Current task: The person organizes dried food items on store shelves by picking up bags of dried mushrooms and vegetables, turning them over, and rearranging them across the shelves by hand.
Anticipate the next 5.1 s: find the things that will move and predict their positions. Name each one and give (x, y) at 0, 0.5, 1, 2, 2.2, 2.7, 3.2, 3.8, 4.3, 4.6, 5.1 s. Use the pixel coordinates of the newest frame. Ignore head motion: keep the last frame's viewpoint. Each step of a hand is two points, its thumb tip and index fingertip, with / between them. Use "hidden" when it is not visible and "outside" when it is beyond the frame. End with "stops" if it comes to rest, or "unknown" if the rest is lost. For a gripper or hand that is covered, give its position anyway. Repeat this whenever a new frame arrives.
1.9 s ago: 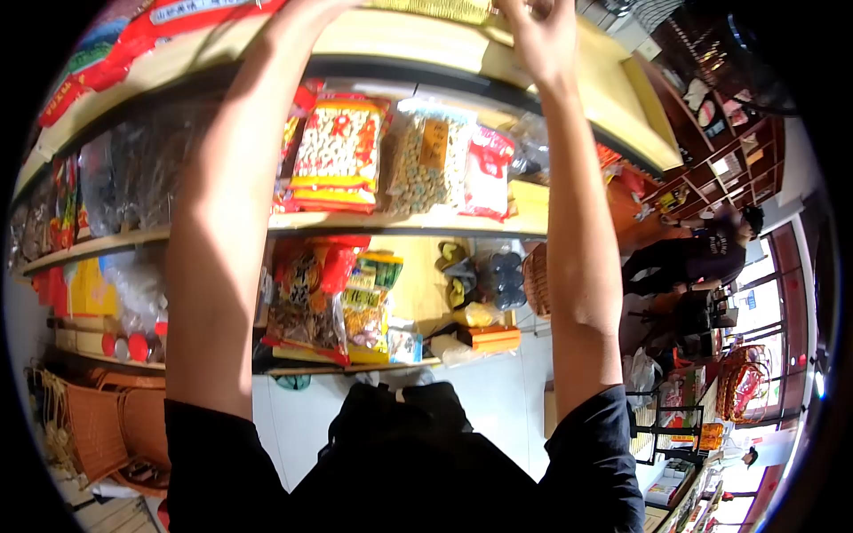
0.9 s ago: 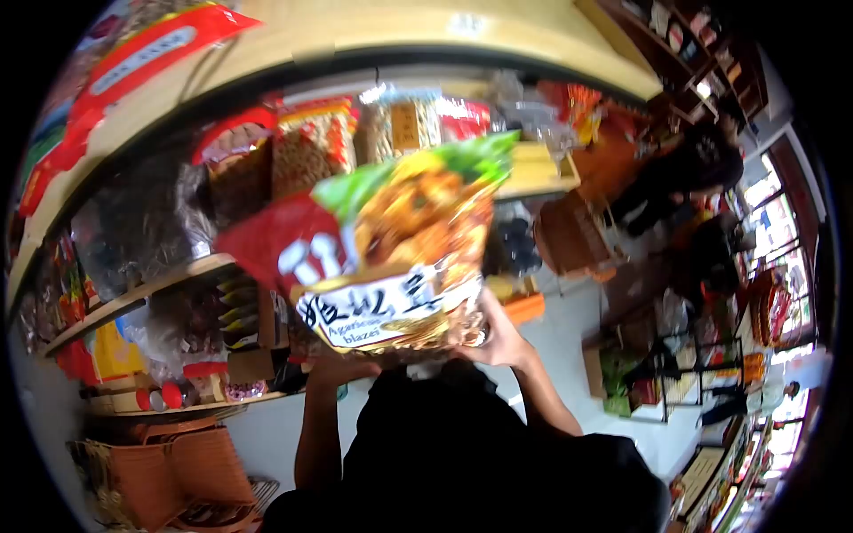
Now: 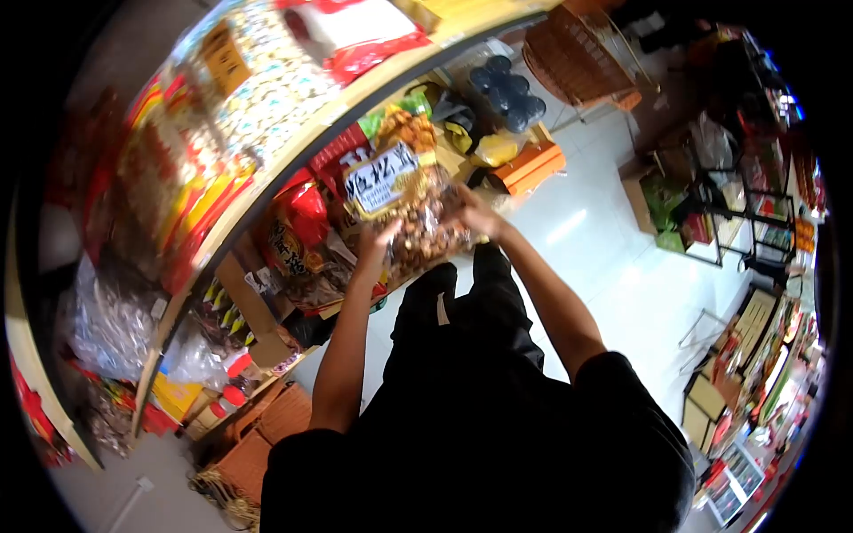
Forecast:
Agaricus blazei mushroom bag with white label: (400, 187) (396, 152) (401, 153) (396, 160) stops
left hand: (399, 218)/(386, 208) (384, 179)/(373, 177) (403, 234)/(403, 230) outside outside unknown
right hand: (450, 216)/(444, 181) (428, 159)/(434, 140) (430, 158)/(440, 139) (447, 259)/(438, 251) (444, 282)/(435, 274) (461, 287)/(454, 276) (468, 316)/(458, 306) (358, 276)/(339, 267) unknown

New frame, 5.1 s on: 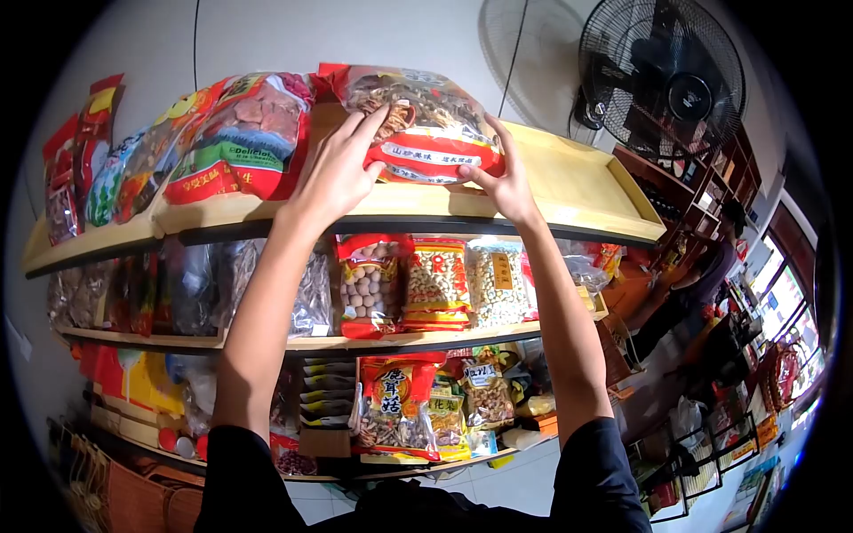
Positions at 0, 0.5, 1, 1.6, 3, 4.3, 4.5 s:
red-topped antler mushroom bag with yellow emblem: (420, 120) (527, 218) (525, 432) (502, 462) (472, 389) stops
left hand: (379, 160)/(383, 104) (458, 308)/(482, 284) (491, 498)/(476, 455) (495, 498)/(484, 502) (452, 421)/(438, 414) (510, 466)/(504, 468) (508, 470)/(503, 473)
right hand: (462, 168)/(481, 120) (587, 345)/(588, 263) (529, 482)/(528, 459) (520, 488)/(522, 463) (497, 423)/(504, 415) (541, 436)/(542, 435) (540, 438)/(541, 437)

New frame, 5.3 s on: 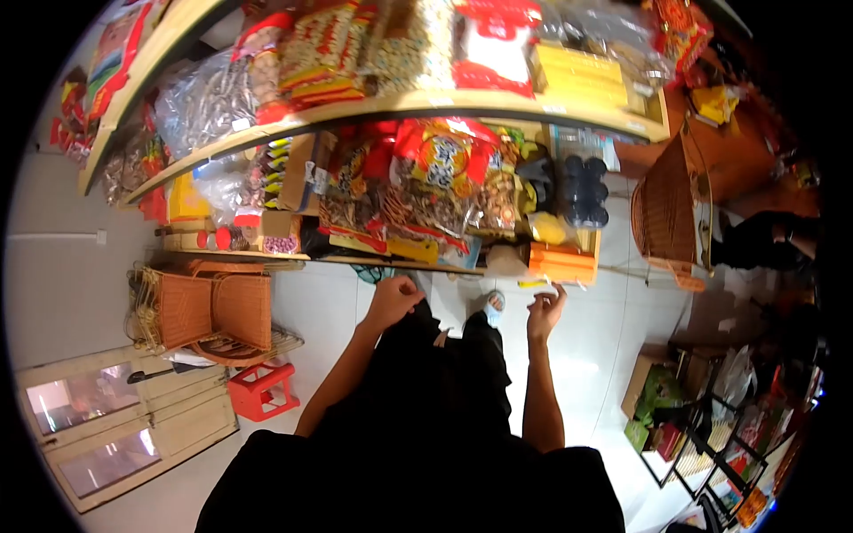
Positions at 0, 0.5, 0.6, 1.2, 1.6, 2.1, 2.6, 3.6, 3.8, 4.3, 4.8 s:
red mushroom bag with gold label and green base: (117, 47) (117, 47) (117, 47) (117, 47) (118, 55) (126, 43) (111, 36) (302, 188) (368, 284) (389, 298) (443, 219)
left hand: (421, 292)/(414, 296) (350, 258)/(348, 259) (320, 241)/(317, 243) (88, 147)/(90, 146) (84, 104)/(93, 99) (92, 88)/(107, 89) (81, 88)/(89, 81) (215, 266)/(232, 198) (301, 321)/(312, 280) (346, 322)/(355, 298) (402, 223)/(410, 210)
right hand: (540, 296)/(553, 282) (500, 250)/(514, 236) (461, 220)/(468, 204) (113, 58)/(113, 47) (98, 67)/(129, 30) (102, 72)/(130, 28) (105, 55)/(118, 21) (279, 320)/(338, 250) (370, 359)/(414, 325) (422, 338)/(444, 320) (472, 261)/(492, 250)

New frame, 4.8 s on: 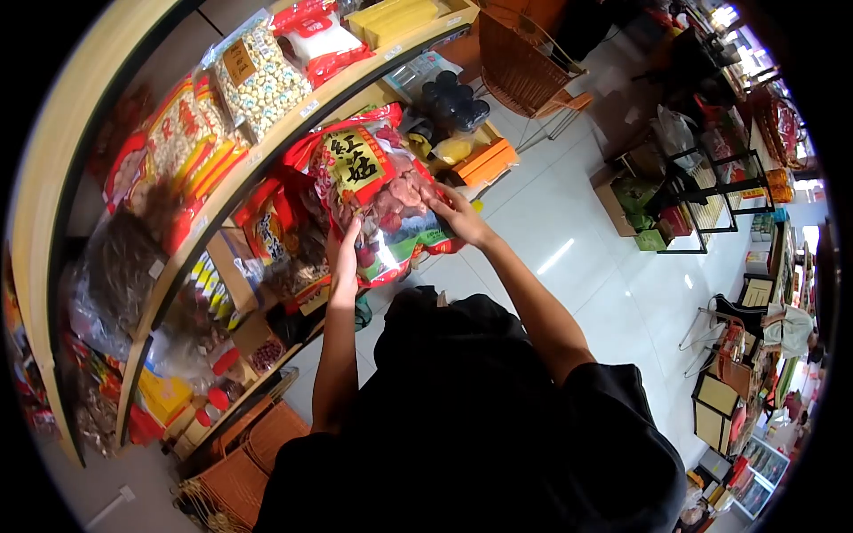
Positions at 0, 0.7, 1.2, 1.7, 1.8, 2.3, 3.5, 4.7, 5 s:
red mushroom bag with gold label and green base: (380, 197) (394, 136) (404, 135) (409, 142) (409, 142) (409, 142) (399, 135) (441, 156) (414, 191)
left hand: (357, 217)/(351, 208) (377, 151)/(372, 155) (398, 180)/(383, 178) (389, 242)/(388, 244) (383, 243)/(383, 245) (386, 217)/(391, 221) (385, 148)/(378, 166) (400, 218)/(399, 200) (367, 266)/(362, 231)
right hand: (431, 199)/(435, 184) (435, 130)/(442, 121) (452, 138)/(452, 129) (501, 141)/(497, 142) (503, 139)/(498, 140) (484, 147)/(480, 147) (459, 140)/(450, 125) (506, 201)/(493, 179) (479, 241)/(471, 211)

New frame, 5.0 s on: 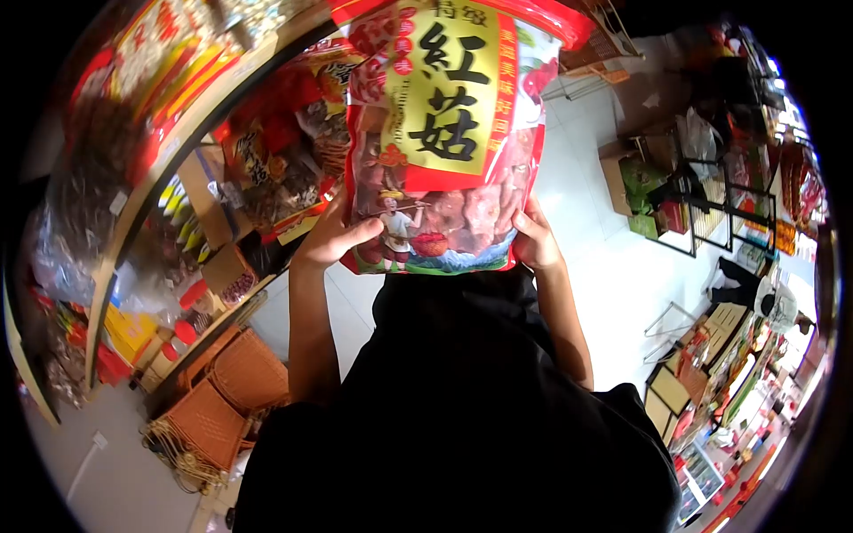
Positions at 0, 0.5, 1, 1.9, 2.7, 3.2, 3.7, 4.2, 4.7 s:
red-topped antler mushroom bag with yellow emblem: (324, 113) (324, 113) (324, 113) (324, 113) (324, 113) (324, 113) (351, 103) (344, 103) (348, 109)
red mushroom bag with gold label and green base: (446, 133) (421, 185) (346, 247) hidden hidden hidden hidden hidden hidden
left hand: (379, 220)/(375, 171) (394, 305)/(380, 258) (372, 380)/(342, 342) unknown
right hand: (516, 213)/(505, 170) (526, 252)/(507, 197) (470, 334)/(467, 250) unknown

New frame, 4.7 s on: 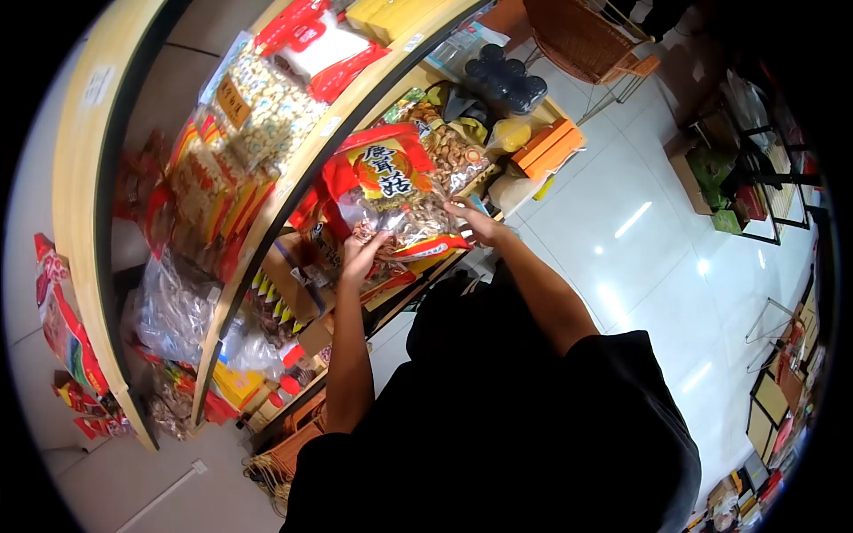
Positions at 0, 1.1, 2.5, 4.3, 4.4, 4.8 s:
red-topped antler mushroom bag with yellow emblem: (393, 191) (425, 253) (40, 240) hidden hidden hidden
left hand: (382, 233)/(379, 231) (387, 347)/(376, 299) (44, 338)/(40, 336) unknown
right hand: (446, 203)/(450, 204) (441, 352)/(454, 314) (22, 276)/(21, 221) unknown

